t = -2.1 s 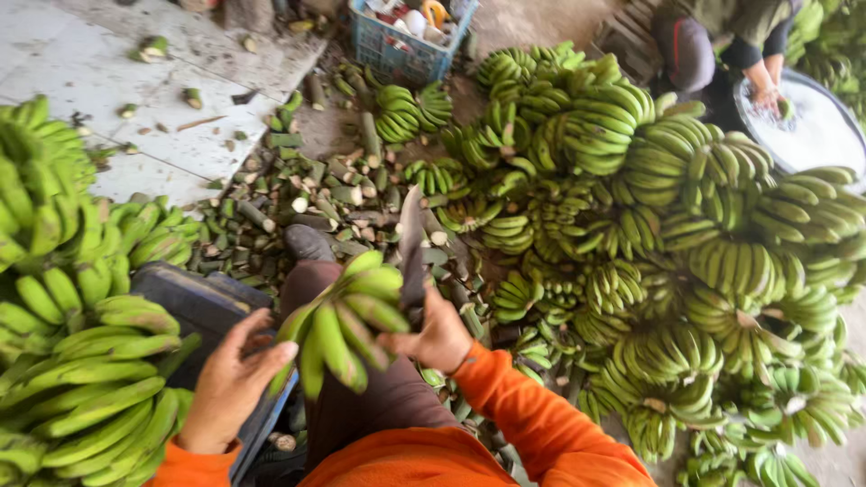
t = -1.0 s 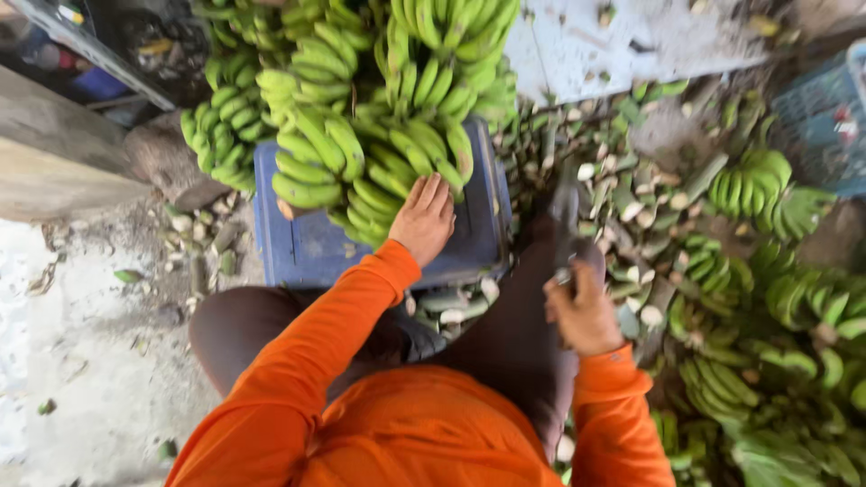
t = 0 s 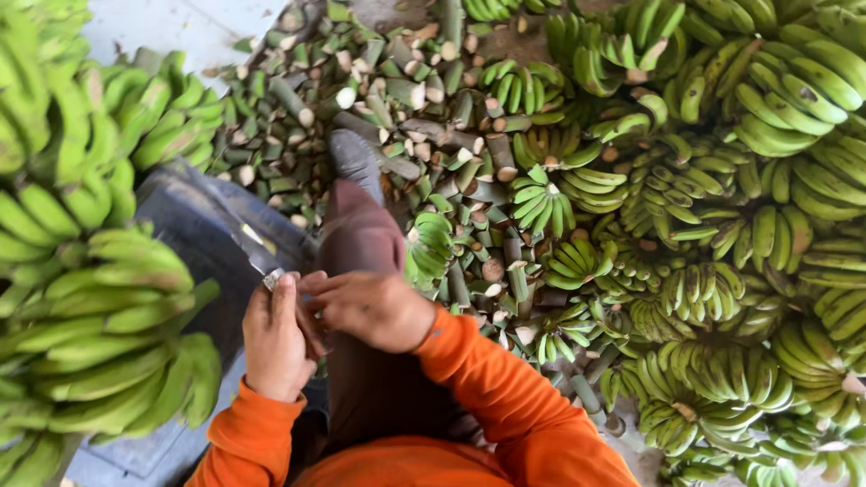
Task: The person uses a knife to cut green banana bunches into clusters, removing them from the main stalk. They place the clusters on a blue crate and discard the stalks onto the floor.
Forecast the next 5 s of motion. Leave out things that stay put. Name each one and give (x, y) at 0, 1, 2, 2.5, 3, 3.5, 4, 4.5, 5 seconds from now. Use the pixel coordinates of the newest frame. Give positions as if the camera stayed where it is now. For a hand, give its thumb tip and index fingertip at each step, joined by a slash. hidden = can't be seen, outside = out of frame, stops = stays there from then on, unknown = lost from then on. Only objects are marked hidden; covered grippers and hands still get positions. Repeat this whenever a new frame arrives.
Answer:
knife with wooden handle: (254, 250) (330, 156) outside outside outside outside (31, 355) (37, 366) (6, 342)
fan-shaped green banana cluster: (429, 248) (424, 256) (257, 342) (22, 299) (45, 276) (27, 320) (69, 302) (73, 292) (54, 284)
left hand: (283, 272)/(301, 272) (370, 204)/(367, 197) (141, 466)/(101, 416) (26, 372)/outside (17, 359)/outside (45, 372)/outside outside outside outside
right hand: (341, 317)/(328, 305) (443, 237)/(437, 221) (293, 368)/(284, 342) (13, 399)/(30, 361) outside/(2, 337) outside (141, 386)/(75, 365) (165, 390)/(93, 375) (127, 368)/(48, 342)

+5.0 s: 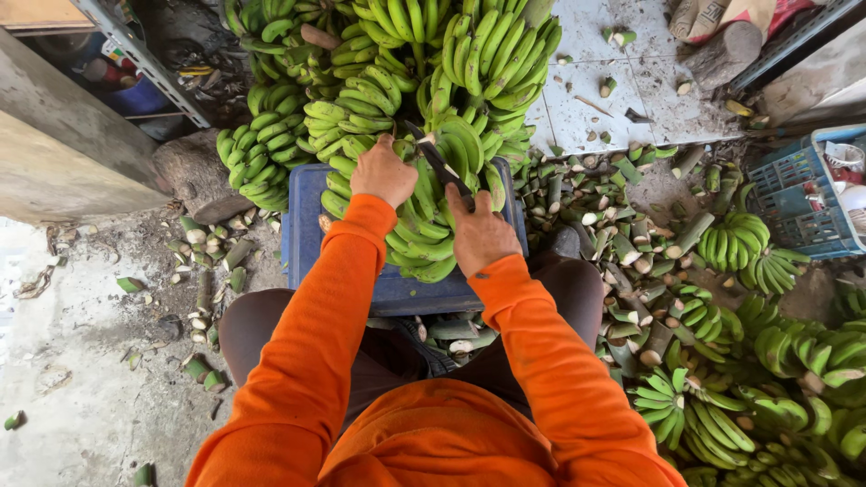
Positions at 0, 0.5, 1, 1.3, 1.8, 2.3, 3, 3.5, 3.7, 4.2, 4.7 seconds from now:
knife with wooden handle: (444, 169) (426, 142) (466, 170) (463, 185) (459, 209) (493, 225) (477, 223) (488, 218) (486, 217) (515, 218) (419, 253)
fan-shaped green banana cluster: (447, 162) (446, 165) (439, 163) (439, 166) (443, 176) (448, 186) (449, 186) (450, 185) (443, 187) (442, 190) (429, 191)
left hand: (397, 173)/(386, 137) (399, 170)/(386, 140) (397, 173)/(383, 141) (399, 181)/(384, 152) (416, 210)/(392, 170) (446, 218)/(428, 188) (450, 219)/(433, 189) (450, 215)/(434, 186) (451, 213)/(433, 186) (416, 200)/(402, 182) (394, 218)/(405, 206)
right hand: (466, 228)/(452, 184) (448, 204)/(451, 164) (486, 190)/(475, 209) (488, 205)/(475, 214) (493, 263)/(480, 232) (539, 281)/(517, 244) (518, 277)/(504, 237) (519, 275)/(507, 235) (517, 274)/(508, 232) (506, 259)/(522, 220) (434, 279)/(409, 288)

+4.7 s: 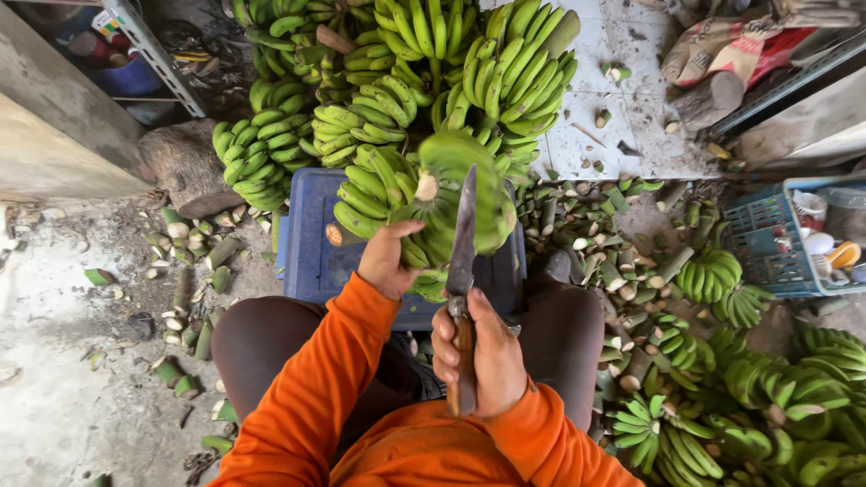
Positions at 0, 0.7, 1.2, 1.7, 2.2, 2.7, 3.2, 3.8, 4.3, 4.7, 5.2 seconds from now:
knife with wooden handle: (461, 264) (473, 270) (453, 281) (473, 300) (474, 297) (473, 287) (467, 275) (468, 287) (459, 274) (455, 279) (452, 274)
fan-shaped green banana cluster: (457, 200) (479, 176) (484, 231) (491, 236) (491, 233) (489, 229) (487, 220) (489, 227) (484, 220) stops
left hand: (422, 225)/(430, 214) (414, 169)/(410, 142) (470, 194)/(445, 172) (468, 199)/(442, 172) (464, 195)/(437, 177) (460, 192)/(434, 183) (461, 192)/(435, 183) (458, 191)/(434, 181) (455, 189)/(432, 179) stops
right hand: (476, 291)/(449, 298) (470, 300)/(460, 305) (446, 304)/(441, 311) (466, 325)/(461, 334) (463, 322)/(459, 335) (464, 305)/(461, 317) (461, 301)/(459, 315) (457, 298)/(456, 312) (451, 289)/(452, 304) (446, 295)/(448, 310) (444, 291)/(445, 307)

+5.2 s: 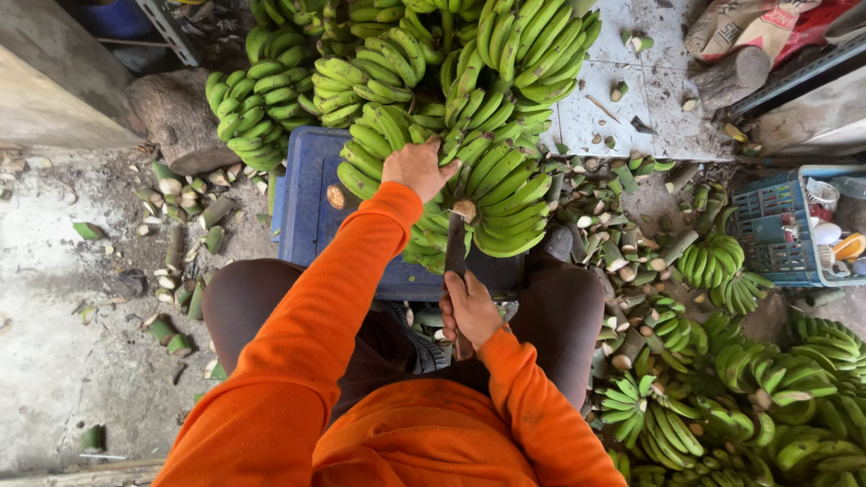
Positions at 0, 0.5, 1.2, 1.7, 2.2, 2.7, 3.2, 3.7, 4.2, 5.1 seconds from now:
knife with wooden handle: (455, 253) (457, 252) (453, 249) (460, 245) (502, 241) (484, 197) (620, 244) (561, 222) (698, 169) (679, 345)
fan-shaped green banana cluster: (489, 196) (491, 199) (490, 198) (491, 199) (493, 199) (493, 191) (489, 206) (484, 208) (501, 169) (570, 310)
left hand: (461, 160)/(438, 141) (455, 135)/(438, 158) (458, 135)/(438, 157) (460, 134)/(440, 153) (460, 136)/(442, 150) (456, 141)/(436, 143) (464, 157)/(435, 142) (454, 180)/(439, 141) (434, 161)/(425, 119) (528, 271)/(530, 229)
right hand: (445, 270)/(446, 287) (449, 271)/(449, 286) (449, 269)/(447, 284) (470, 318)/(479, 273) (500, 318)/(522, 268) (461, 212)/(492, 205) (598, 239)/(624, 241) (545, 218)/(568, 214) (573, 179)/(603, 189) (635, 344)/(662, 325)

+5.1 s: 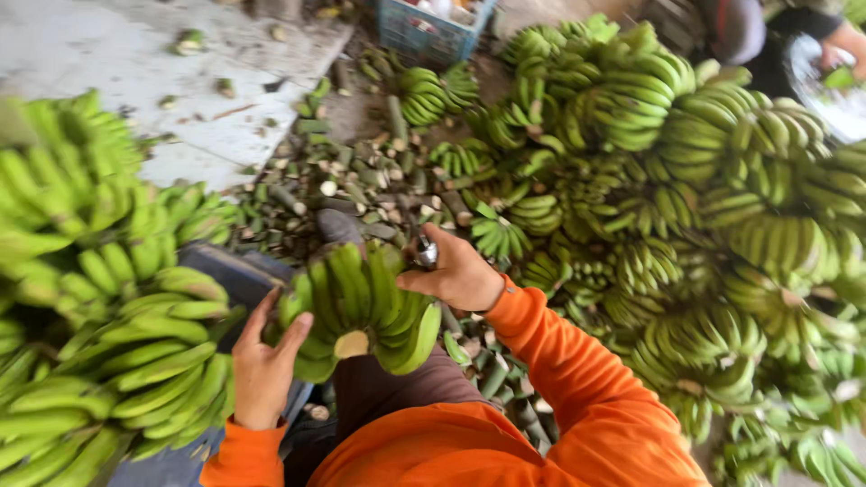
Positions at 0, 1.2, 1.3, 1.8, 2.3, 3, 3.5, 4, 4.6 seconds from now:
knife with wooden handle: (425, 248) (385, 197) (351, 226) (346, 312) (316, 309) (307, 308) (357, 310) (425, 240) (404, 246)
green banana cluster: (179, 298) (179, 298) (179, 298) (226, 263) (240, 248) (217, 251) (238, 239) (273, 252) (244, 252)
left hand: (306, 320)/(278, 292) (281, 363)/(255, 344) (294, 332)/(276, 317) (283, 286)/(264, 293) (284, 283)/(250, 301) (279, 283)/(241, 305) (270, 277)/(254, 265) (349, 263)/(349, 255) (262, 271)/(247, 249)
right hand: (400, 283)/(407, 248) (398, 249)/(401, 241) (372, 273)/(371, 266) (374, 324)/(368, 307) (368, 323)/(352, 307) (350, 318)/(338, 306) (406, 325)/(408, 317) (427, 279)/(418, 278) (419, 279)/(405, 257)

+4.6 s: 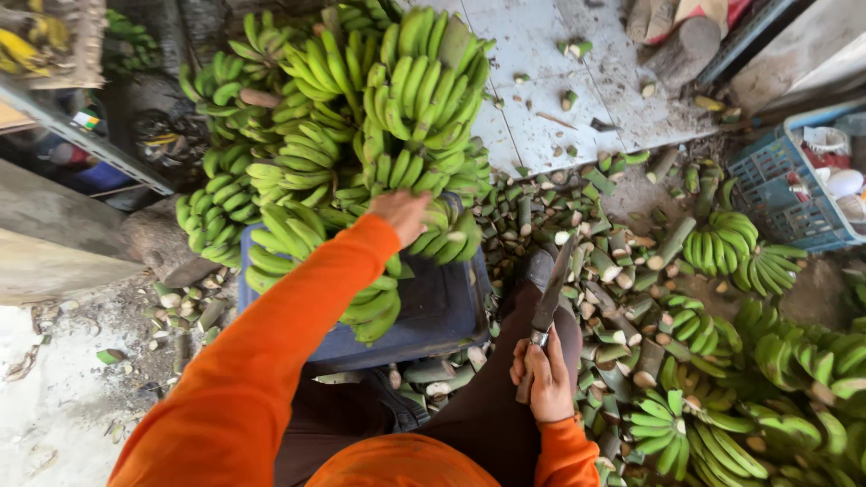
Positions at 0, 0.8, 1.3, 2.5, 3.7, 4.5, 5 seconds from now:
knife with wooden handle: (548, 308) (319, 245) (324, 219) (338, 232) (320, 220) (315, 214) (351, 213)
green banana cluster: (436, 230) (301, 227) (284, 214) (283, 219) (287, 216) (291, 217) (283, 211)
left hand: (423, 225)/(429, 200) (295, 235)/(252, 202) (301, 220)/(269, 187) (300, 225)/(266, 199) (308, 222)/(275, 195) (308, 223)/(271, 191) (291, 222)/(252, 195)
right hand: (535, 349)/(540, 317) (369, 302)/(353, 270) (361, 264)/(353, 233) (381, 282)/(368, 250) (357, 265)/(340, 232) (349, 262)/(335, 222) (374, 261)/(370, 227)

